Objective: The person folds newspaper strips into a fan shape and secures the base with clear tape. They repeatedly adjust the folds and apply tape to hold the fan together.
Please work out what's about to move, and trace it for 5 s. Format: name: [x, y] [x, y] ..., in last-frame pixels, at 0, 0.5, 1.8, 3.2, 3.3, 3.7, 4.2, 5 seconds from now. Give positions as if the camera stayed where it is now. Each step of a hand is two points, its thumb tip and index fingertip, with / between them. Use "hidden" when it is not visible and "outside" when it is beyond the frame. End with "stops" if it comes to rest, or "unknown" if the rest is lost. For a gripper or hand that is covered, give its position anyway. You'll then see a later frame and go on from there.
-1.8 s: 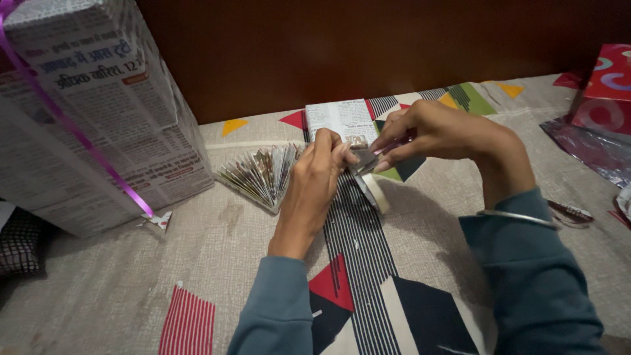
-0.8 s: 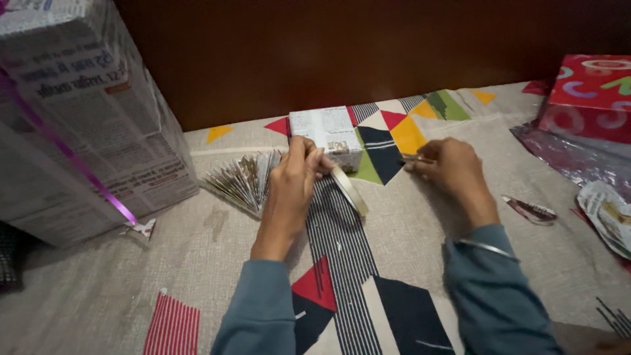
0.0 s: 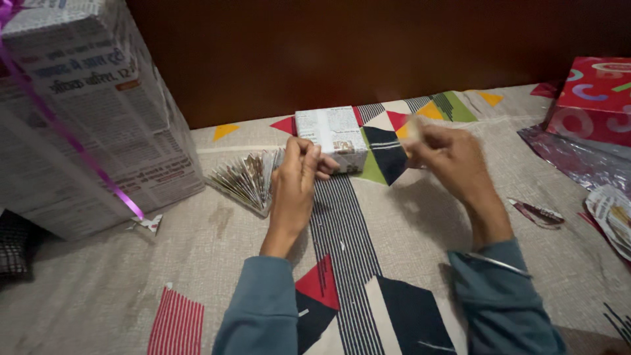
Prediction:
pleated newspaper fan: [246, 181] [246, 181] [246, 181] [237, 173] [237, 170] [222, 138] [278, 129] [333, 142]
roll of clear tape: [414, 136] hidden [484, 161] stops
left hand: [315, 146]/[322, 154] [323, 150]/[329, 163] [329, 158]/[334, 170] [250, 195]/[226, 179] [247, 195]/[218, 178] [245, 170]/[230, 155] [287, 172]/[288, 156] [307, 173]/[302, 149]
right hand: [408, 149]/[413, 156] [459, 143]/[474, 140] [349, 168]/[343, 170] [347, 169]/[340, 174] [347, 169]/[340, 174] [349, 168]/[341, 171] [351, 168]/[343, 170] [352, 165]/[343, 167]

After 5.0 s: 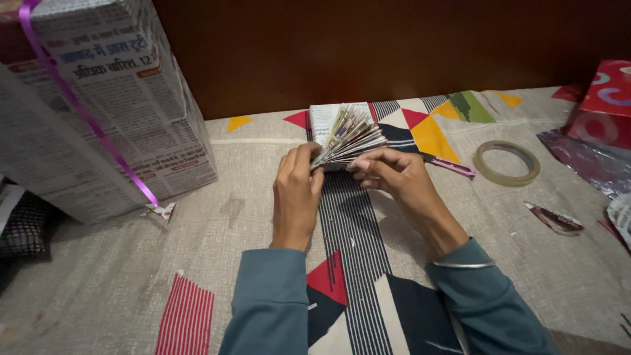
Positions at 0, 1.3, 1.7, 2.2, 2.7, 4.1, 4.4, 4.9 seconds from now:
pleated newspaper fan: [349, 138] [363, 132] [364, 132] [365, 133] [364, 134] [367, 135] [370, 135] [378, 138]
left hand: [320, 168]/[316, 144] [341, 173]/[336, 162] [342, 174]/[337, 161] [343, 174]/[338, 162] [342, 173]/[337, 161] [344, 174]/[344, 152] [343, 172]/[345, 152] [343, 168]/[347, 149]
right hand: [366, 163]/[357, 163] [363, 157]/[363, 147] [362, 164]/[360, 151] [356, 167]/[355, 154] [353, 169]/[354, 159] [352, 173]/[357, 157] [352, 173]/[358, 158] [353, 173]/[363, 152]

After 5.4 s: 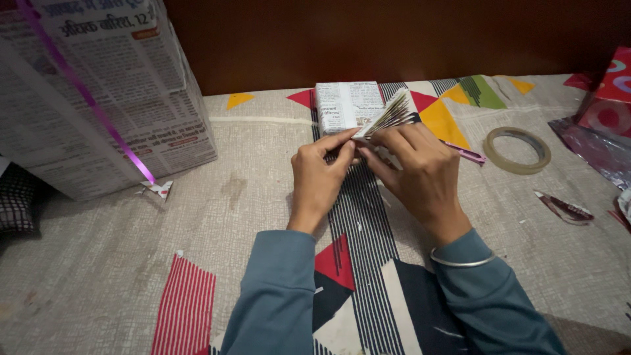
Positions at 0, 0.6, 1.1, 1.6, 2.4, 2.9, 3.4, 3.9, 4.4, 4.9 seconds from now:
pleated newspaper fan: [391, 115] [391, 113] [385, 157] [391, 158] [366, 226] stops
piece of clear tape: hidden hidden hidden hidden [353, 142] [363, 152] [365, 152] [362, 156] [360, 156] [365, 157]
left hand: [351, 144]/[357, 127] [351, 137]/[353, 126] [349, 133]/[354, 123] [373, 149]/[350, 127] [335, 146]/[342, 140] [352, 149]/[368, 143] [353, 150]/[366, 149] [356, 160]/[359, 147] [348, 160]/[352, 155] [349, 164]/[358, 156]
right hand: [366, 150]/[377, 138] [364, 153]/[375, 137] [392, 131]/[387, 127] [415, 122]/[406, 117] [376, 153]/[372, 145] [379, 155]/[372, 151] [380, 157]/[371, 156] [374, 162]/[369, 154] [383, 151]/[369, 157] [379, 148]/[372, 164]

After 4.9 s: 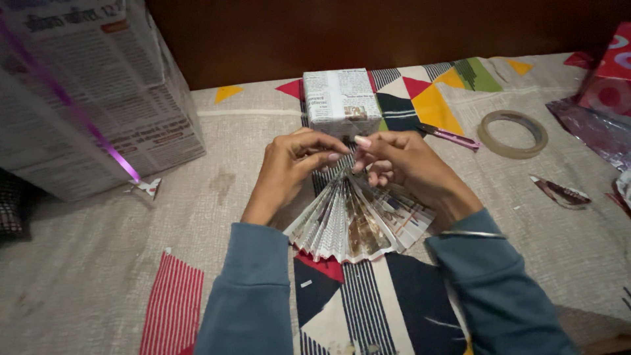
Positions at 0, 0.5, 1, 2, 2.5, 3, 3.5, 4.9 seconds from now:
piece of clear tape: [352, 150] [349, 159] [346, 165] [345, 169] [347, 170] [347, 170] [349, 172] [348, 164]
left hand: [335, 157]/[344, 148] [329, 162]/[340, 157] [333, 169]/[339, 166] [332, 172]/[338, 168] [335, 173]/[341, 169] [325, 176]/[337, 171] [322, 176]/[340, 171] [325, 166]/[334, 164]
right hand: [366, 140]/[359, 156] [361, 159]/[360, 155] [356, 161]/[355, 156] [356, 166]/[358, 162] [356, 170]/[364, 165] [359, 166]/[363, 168] [365, 160]/[364, 165] [364, 161]/[360, 161]

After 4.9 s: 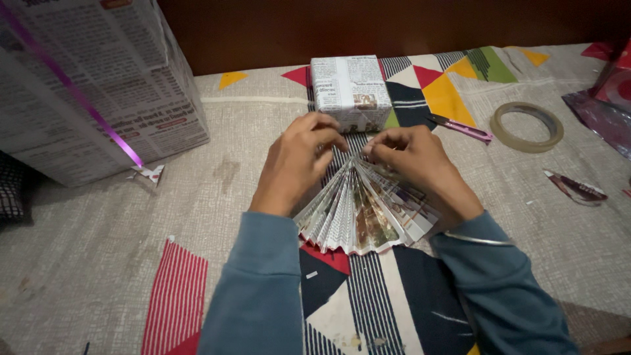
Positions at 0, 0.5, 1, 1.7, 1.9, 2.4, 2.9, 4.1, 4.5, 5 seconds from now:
left hand: [333, 155]/[343, 152] [334, 159]/[347, 154] [334, 164]/[347, 159] [329, 163]/[340, 160] [329, 155]/[340, 153] [331, 159]/[339, 156] [342, 161]/[335, 156] [344, 162]/[336, 159] [343, 166]/[337, 162] [341, 159]/[336, 157]
right hand: [373, 150]/[369, 151] [369, 154]/[367, 157] [365, 155]/[365, 158] [359, 157]/[364, 153] [359, 159]/[366, 151] [354, 164]/[362, 141] [354, 161]/[361, 139] [363, 152]/[359, 143] [364, 153]/[362, 149] [359, 172]/[362, 157]

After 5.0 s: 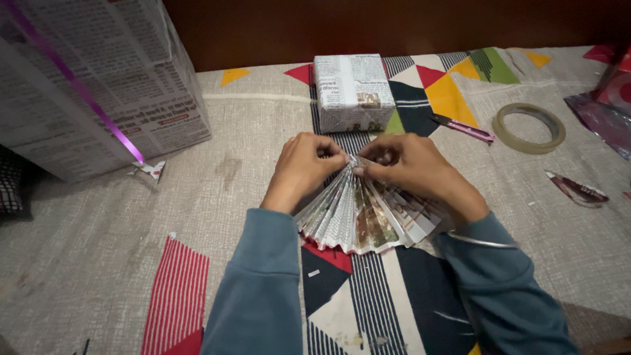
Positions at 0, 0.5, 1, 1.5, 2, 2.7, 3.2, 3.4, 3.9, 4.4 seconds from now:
right hand: [361, 172]/[364, 157] [359, 175]/[364, 164] [359, 173]/[365, 166] [367, 152]/[367, 154] [365, 149]/[362, 156] [362, 155]/[366, 160] [361, 157]/[365, 161] [363, 158]/[368, 157] [365, 157]/[371, 145] [365, 156]/[370, 147]

